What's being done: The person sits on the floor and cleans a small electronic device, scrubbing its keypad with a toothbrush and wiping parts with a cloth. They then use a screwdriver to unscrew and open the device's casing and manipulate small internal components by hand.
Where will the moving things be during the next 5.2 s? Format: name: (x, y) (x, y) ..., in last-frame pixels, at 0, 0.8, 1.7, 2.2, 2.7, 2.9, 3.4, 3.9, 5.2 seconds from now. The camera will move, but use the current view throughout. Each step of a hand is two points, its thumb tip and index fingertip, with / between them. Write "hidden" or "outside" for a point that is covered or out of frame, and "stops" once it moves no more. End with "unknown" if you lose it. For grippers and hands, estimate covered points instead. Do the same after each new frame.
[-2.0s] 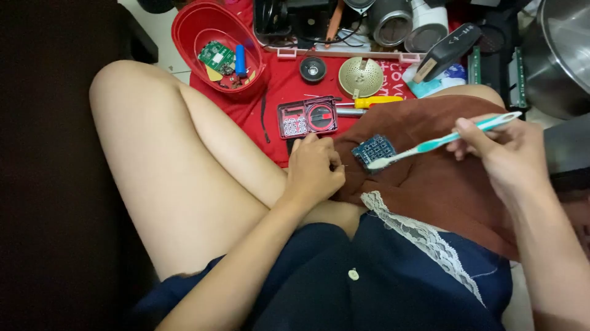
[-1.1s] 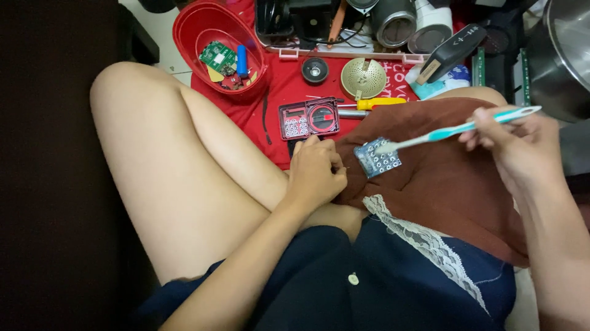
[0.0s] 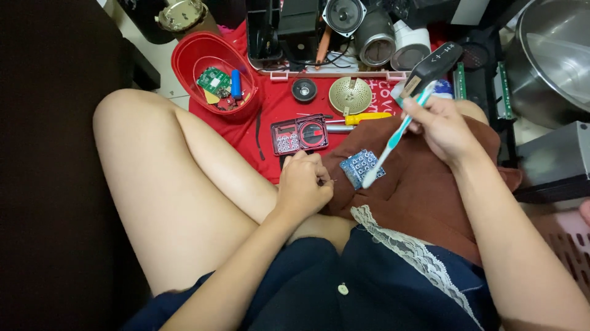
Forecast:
white and teal toothbrush: (399, 134) (395, 135) (385, 145) (409, 122) (417, 123) (429, 123) (439, 130) (430, 95) (431, 100)
left hand: (330, 184)/(324, 186) (324, 184)/(321, 189) (322, 185)/(320, 187) (324, 186)/(322, 187) (323, 186)/(321, 188) (323, 185)/(322, 187) (349, 178)/(337, 159) (370, 183)/(357, 154) (370, 182)/(358, 154)
right hand: (405, 98)/(405, 111) (405, 109)/(402, 115) (399, 117)/(394, 120) (430, 93)/(425, 99) (436, 98)/(434, 104) (450, 92)/(449, 106) (457, 94)/(459, 109) (480, 81)/(450, 88) (457, 87)/(448, 93)

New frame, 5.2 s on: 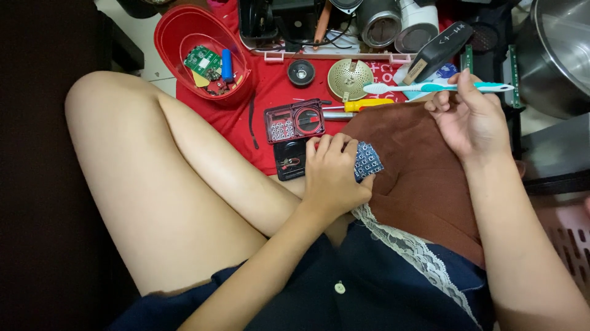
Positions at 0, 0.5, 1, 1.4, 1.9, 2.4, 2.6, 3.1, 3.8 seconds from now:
white and teal toothbrush: (438, 87) (441, 81) (431, 106) (435, 90) (360, 98) (369, 100) (367, 114) (443, 89) (437, 123)
blue keypad circuit board: (363, 161) (362, 158) (358, 148) (325, 122) (288, 118) (296, 121) (298, 123) (331, 133) (353, 172)
left hand: (369, 175)/(357, 146) (374, 170)/(357, 143) (372, 161)/(354, 129) (324, 125)/(323, 106) (262, 103)/(288, 105) (272, 107)/(293, 109) (276, 106)/(298, 107) (327, 130)/(336, 122) (267, 170)/(249, 151)
right hand: (467, 73)/(457, 80) (478, 72)/(451, 75) (457, 83)/(441, 95) (466, 70)/(447, 81) (383, 79)/(367, 86) (397, 80)/(382, 87) (389, 93)/(377, 101) (470, 79)/(466, 85) (449, 106)/(450, 109)

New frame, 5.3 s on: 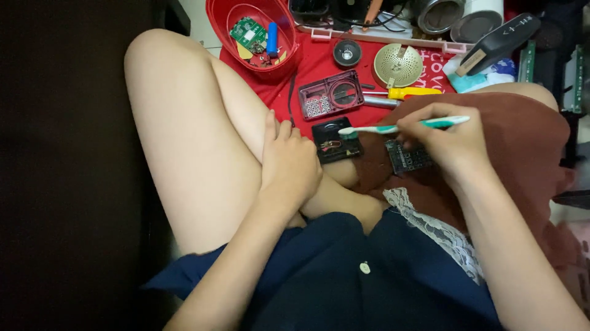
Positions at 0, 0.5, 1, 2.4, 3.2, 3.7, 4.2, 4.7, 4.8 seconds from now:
white and teal toothbrush: (404, 127) (428, 118) (435, 111) (457, 93) (403, 123) (498, 88) (486, 94) outside outside
red radio front casing: (331, 95) (331, 95) (331, 95) (331, 95) (331, 95) (331, 95) (331, 95) (355, 93) (350, 88)
left hand: (313, 152)/(299, 149) (313, 151)/(299, 148) (346, 154)/(353, 146) (352, 160)/(355, 143) (272, 107)/(255, 81) (293, 126)/(275, 122) (290, 127)/(287, 124) (312, 109)/(306, 120) (312, 110)/(306, 123)
right hand: (403, 126)/(400, 124) (425, 117)/(424, 117) (430, 111)/(435, 105) (467, 74)/(461, 78) (398, 124)/(400, 116) (537, 82)/(523, 87) (523, 89)/(515, 90) outside outside

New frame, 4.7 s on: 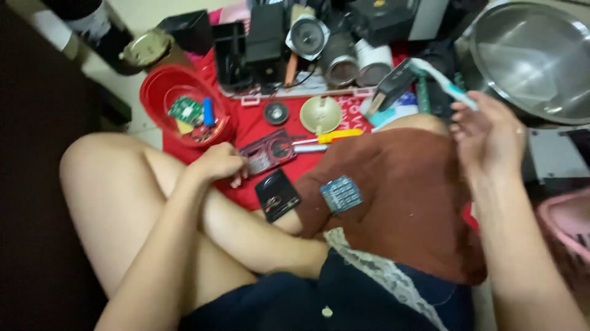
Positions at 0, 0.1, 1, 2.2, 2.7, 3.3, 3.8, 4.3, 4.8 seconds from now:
white and teal toothbrush: (449, 88) (526, 75) (520, 74) (302, 116) (265, 134) (280, 156) (275, 150) (278, 175) (287, 176)
red radio front casing: (267, 154) (264, 149) (266, 146) (259, 153) (252, 154) (260, 148) (258, 149) (261, 145) (265, 154)
left hand: (246, 166)/(243, 178) (248, 166)/(245, 179) (248, 164)/(242, 168) (233, 176)/(237, 180) (228, 174)/(224, 171) (241, 172)/(234, 175) (239, 173)/(233, 173) (249, 173)/(243, 173) (250, 174)/(246, 175)
right hand: (484, 100)/(475, 91) (531, 82)/(532, 72) (513, 67)/(510, 76) (304, 106)/(305, 108) (270, 133)/(269, 126) (280, 148)/(285, 155) (282, 150)/(284, 147) (291, 181)/(288, 184) (295, 183)/(297, 189)

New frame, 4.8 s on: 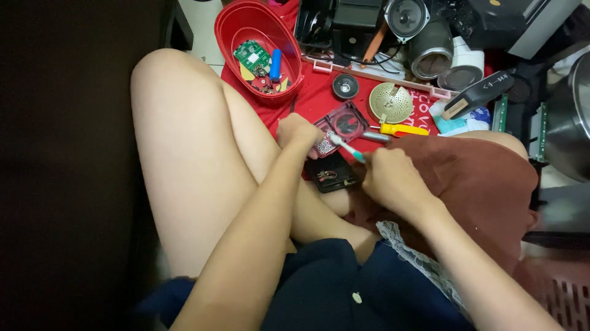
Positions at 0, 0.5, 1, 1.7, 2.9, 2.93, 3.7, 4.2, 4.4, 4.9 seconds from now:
white and teal toothbrush: (360, 158) (355, 150) (340, 154) (369, 167) (371, 161) (372, 159) (365, 126) (334, 94) (355, 97) (367, 98)
left hand: (313, 143)/(307, 143) (311, 146)/(303, 135) (313, 148)/(306, 138) (316, 143)/(308, 132) (320, 143)/(310, 130) (319, 142)/(309, 130) (307, 142)/(304, 139) (306, 136)/(303, 133) (306, 139)/(304, 135) (308, 137)/(308, 138)
right hand: (368, 167)/(365, 174) (365, 157)/(355, 154) (347, 164)/(340, 165) (373, 170)/(368, 168) (379, 163)/(372, 162) (382, 161)/(375, 159) (381, 122)/(377, 116) (346, 93)/(350, 87) (370, 105)/(379, 96) (380, 107)/(391, 97)

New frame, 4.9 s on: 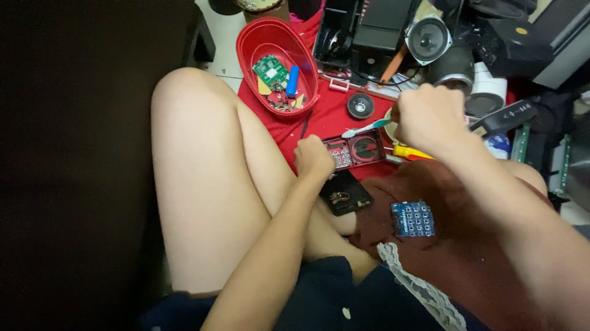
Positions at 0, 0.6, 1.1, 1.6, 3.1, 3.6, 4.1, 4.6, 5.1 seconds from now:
white and teal toothbrush: (384, 121) (393, 163) (406, 151) outside outside stops
red radio front casing: (354, 150) (358, 145) (357, 147) (359, 152) (376, 152) (376, 152) (376, 152) (371, 149) (356, 147)
left hand: (322, 155)/(321, 156) (327, 162)/(327, 155) (331, 160)/(326, 154) (333, 154)/(319, 150) (525, 218)/(521, 184) (525, 214)/(517, 187) (509, 207)/(496, 208) (344, 149)/(339, 133) (334, 131)/(336, 128)
right hand: (398, 131)/(410, 121) (402, 167)/(409, 165) (422, 156)/(420, 151) outside (550, 216)/(576, 202) (555, 216)/(580, 203) outside (573, 274)/(568, 232) outside

